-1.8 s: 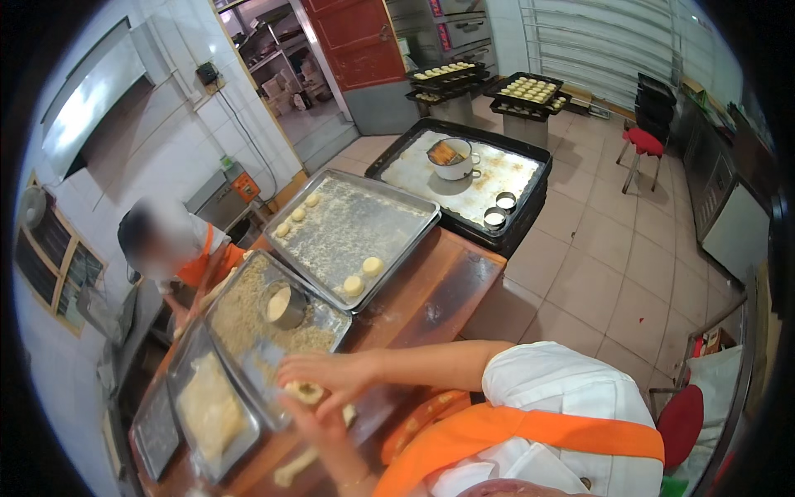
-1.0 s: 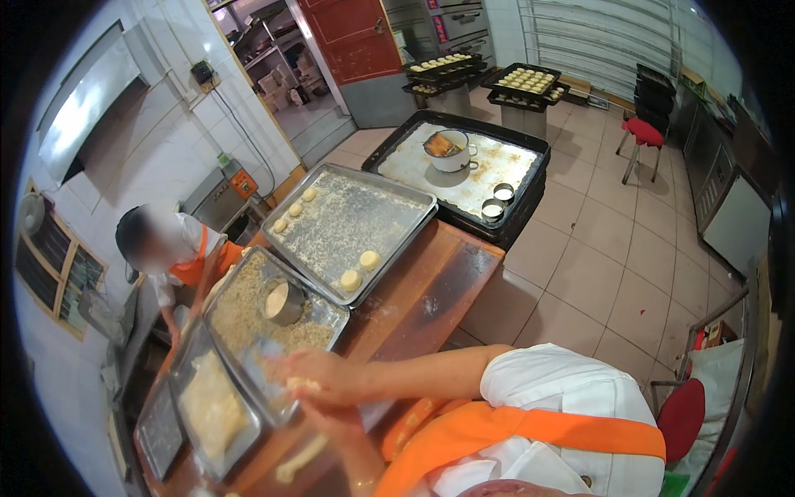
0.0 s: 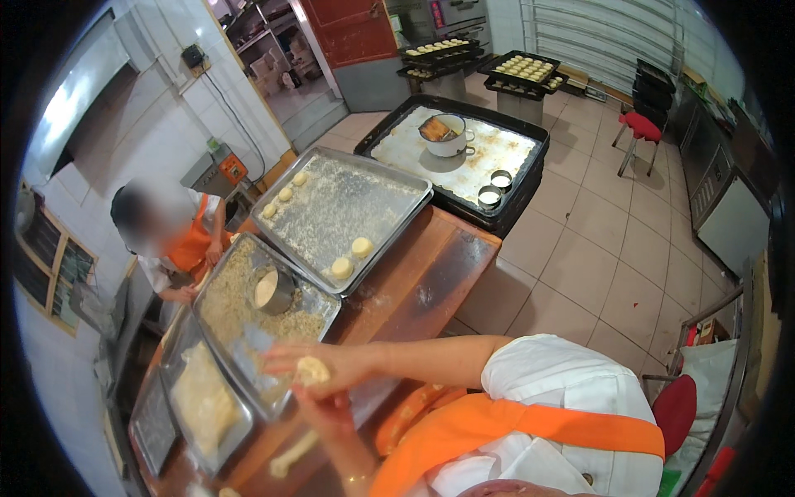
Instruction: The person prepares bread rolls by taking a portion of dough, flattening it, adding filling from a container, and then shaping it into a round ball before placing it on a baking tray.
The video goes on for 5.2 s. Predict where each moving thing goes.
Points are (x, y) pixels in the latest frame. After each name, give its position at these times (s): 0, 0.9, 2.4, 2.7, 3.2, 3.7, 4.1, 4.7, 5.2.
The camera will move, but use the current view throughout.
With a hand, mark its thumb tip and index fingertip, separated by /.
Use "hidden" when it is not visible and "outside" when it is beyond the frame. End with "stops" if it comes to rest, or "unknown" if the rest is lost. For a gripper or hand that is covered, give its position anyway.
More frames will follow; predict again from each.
round filled dough ball: (313, 372) (303, 377) (314, 386) (308, 389) (307, 392) (315, 394) (327, 391) (363, 376) (367, 376)
small dough scrap: hidden hidden hidden (324, 351) (323, 356) (332, 365) (343, 374) (384, 345) (384, 342)
left hand: (284, 387)/(297, 358) (298, 364)/(323, 342) (311, 374)/(317, 364) (304, 379)/(311, 361) (299, 382)/(319, 364) (305, 378)/(328, 368) (318, 365)/(336, 359) (377, 373)/(364, 358) (369, 339)/(351, 323)
right hand: (295, 386)/(273, 362) (296, 348)/(287, 365) (312, 364)/(320, 362) (326, 361)/(326, 357) (326, 365)/(323, 359) (337, 369)/(329, 366) (350, 373)/(337, 371) (388, 337)/(371, 338) (396, 317)/(382, 308)

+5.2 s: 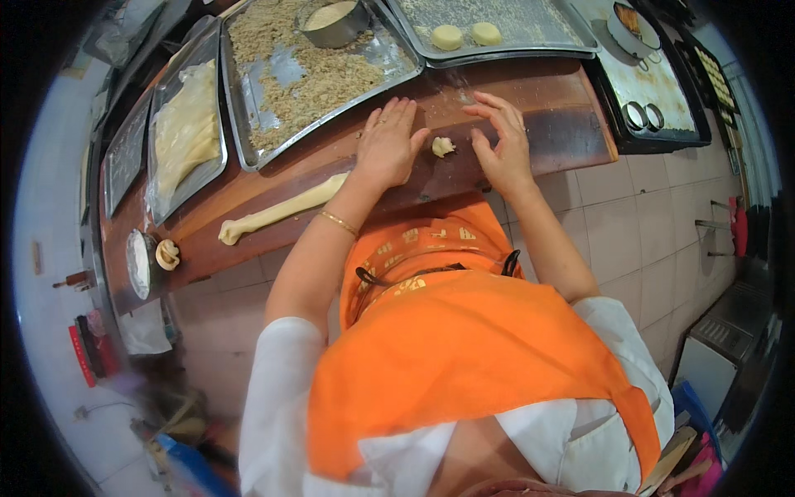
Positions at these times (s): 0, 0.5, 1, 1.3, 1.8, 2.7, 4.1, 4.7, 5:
round filled dough ball: (404, 174) (403, 177) (386, 158) (406, 144) (527, 30) (517, 33) stops
long dough log: (288, 207) (288, 207) (288, 207) (288, 207) (288, 207) (278, 211) (272, 215) stops
left hand: (423, 131)/(413, 102) (419, 135)/(410, 103) (392, 159)/(384, 141) (364, 133)/(400, 128) (336, 153)/(364, 144) (321, 208)/(311, 185) (370, 174)/(367, 168) (350, 175)/(353, 164) (402, 141)/(399, 109)
right hand: (478, 132)/(472, 111) (478, 131)/(469, 116) (427, 164)/(421, 136) (415, 161)/(405, 119) (524, 37)/(522, 24) (333, 192)/(325, 177) (388, 167)/(386, 151) (368, 176)/(357, 165) (405, 126)/(394, 110)

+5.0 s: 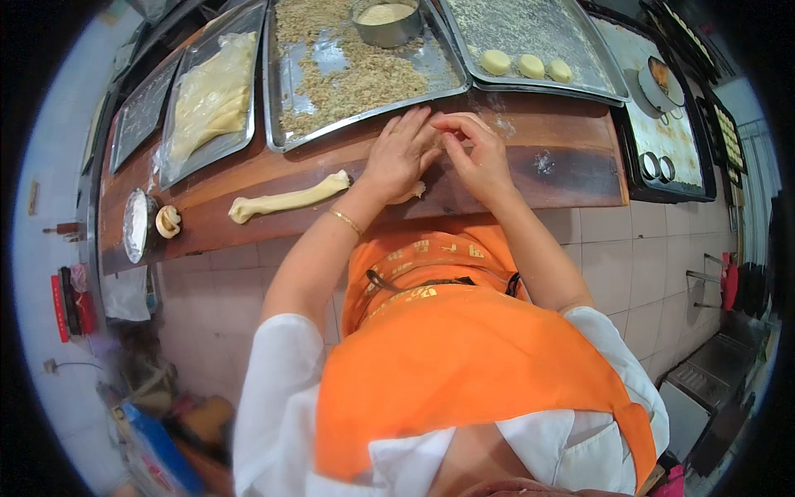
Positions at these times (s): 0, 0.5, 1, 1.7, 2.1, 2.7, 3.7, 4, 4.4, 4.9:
round filled dough ball: (407, 191) (410, 196) hidden hidden hidden (421, 190) (365, 79) (362, 75) (368, 72) (371, 73)
handful of crumbly filling: hidden hidden hidden (389, 56) (397, 59) (402, 57) (372, 78) stops
left hand: (435, 151)/(439, 120) (440, 157)/(445, 121) (449, 168)/(446, 131) (455, 165)/(449, 134) (454, 165)/(449, 134) (415, 178)/(410, 170) (349, 69)/(362, 64) (360, 69)/(368, 66) (340, 63)/(360, 55) (348, 58)/(360, 58)
right hand: (447, 137)/(439, 120) (472, 155)/(461, 147) (371, 95)/(377, 67) (382, 35)/(379, 48) (386, 38)/(393, 56) (402, 27)/(396, 47) (370, 81)/(356, 63) (371, 84)/(366, 71) (376, 76)/(375, 64) (370, 73)/(366, 36)

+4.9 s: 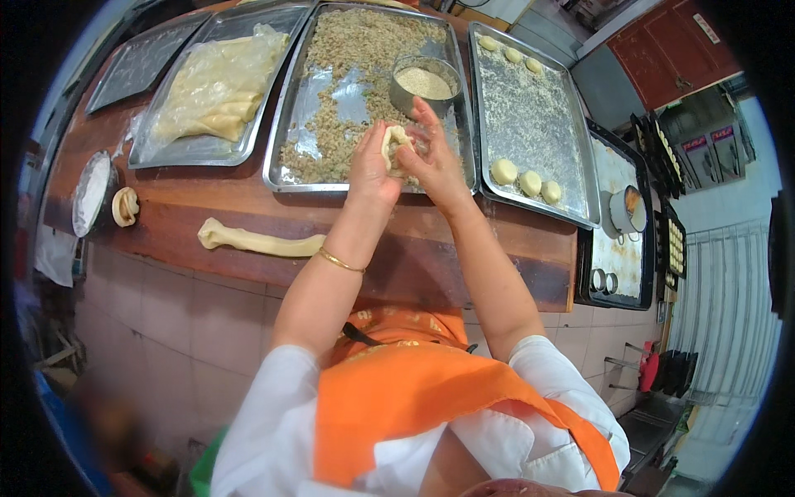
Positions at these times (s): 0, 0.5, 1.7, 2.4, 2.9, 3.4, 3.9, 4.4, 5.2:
round filled dough ball: (396, 148) (403, 167) (433, 210) (462, 239) (460, 256) (460, 250) (459, 247) (461, 246) (436, 237)
left hand: (378, 121)/(388, 125) (387, 133)/(403, 139) (400, 178)/(424, 162) (432, 212)/(458, 205) (449, 226)/(469, 227) (452, 235)/(466, 227) (458, 254)/(468, 212) (443, 232)/(461, 224) (429, 217)/(436, 219)
right hand: (399, 150)/(410, 110) (404, 161)/(401, 128) (405, 210)/(410, 169) (446, 250)/(415, 206) (488, 244)/(423, 228) (497, 220)/(422, 205) (497, 208)/(425, 201) (508, 200)/(436, 198) (443, 205)/(442, 212)

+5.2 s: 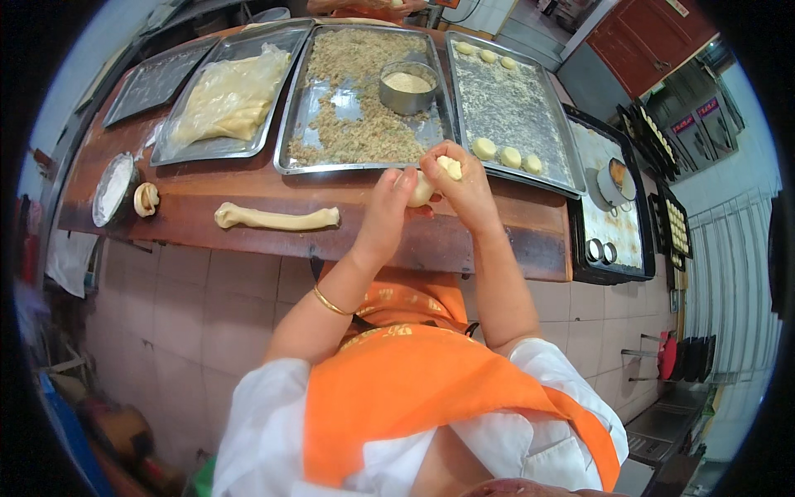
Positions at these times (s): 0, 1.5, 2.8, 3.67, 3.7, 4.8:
round filled dough ball: (420, 189) (401, 197) hidden (404, 220) (396, 217) (558, 172)
small dough scrap: (450, 166) (432, 190) (434, 221) stops
left hand: (410, 167)/(420, 176) (387, 164)/(410, 185) (427, 202)/(425, 180) (399, 222)/(397, 200) (398, 213)/(394, 199) (381, 208)/(389, 209)
right hand: (422, 160)/(424, 170) (422, 196)/(423, 187) (468, 218)/(473, 201) (421, 238)/(425, 211) (408, 241)/(416, 204) (550, 183)/(552, 167)

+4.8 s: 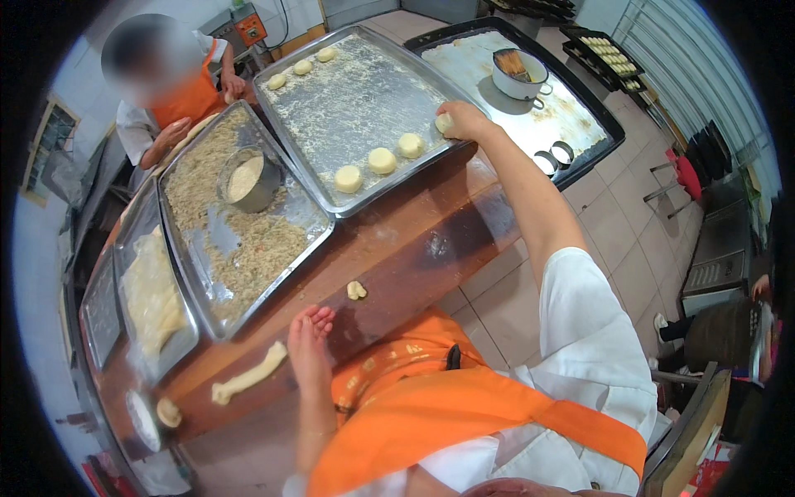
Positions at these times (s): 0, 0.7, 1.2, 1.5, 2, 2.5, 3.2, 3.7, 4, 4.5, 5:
round filled dough ball: (445, 123) (440, 130) (435, 137) stops
short portion of dough: hidden hidden hidden hidden hidden (309, 338) (316, 344) (334, 342) (331, 338) hidden hidden
left hand: (305, 317)/(315, 307) (276, 335)/(278, 325) (273, 365)/(261, 354) (268, 366)/(262, 360) (275, 356)/(273, 352) (296, 344)/(283, 327) (304, 339)/(301, 332) (333, 300)/(315, 272) (330, 293)/(319, 266) (345, 302)/(322, 274) (351, 301)/(329, 276)
right hand: (449, 136)/(439, 117) (417, 151)/(410, 153) (304, 336)/(296, 328) (270, 366)/(263, 354) (284, 353)/(285, 346) (303, 341)/(302, 336) (317, 338)/(300, 337) (335, 296)/(324, 288) (325, 298)/(317, 294) (297, 241)/(266, 224) (281, 247)/(275, 242)

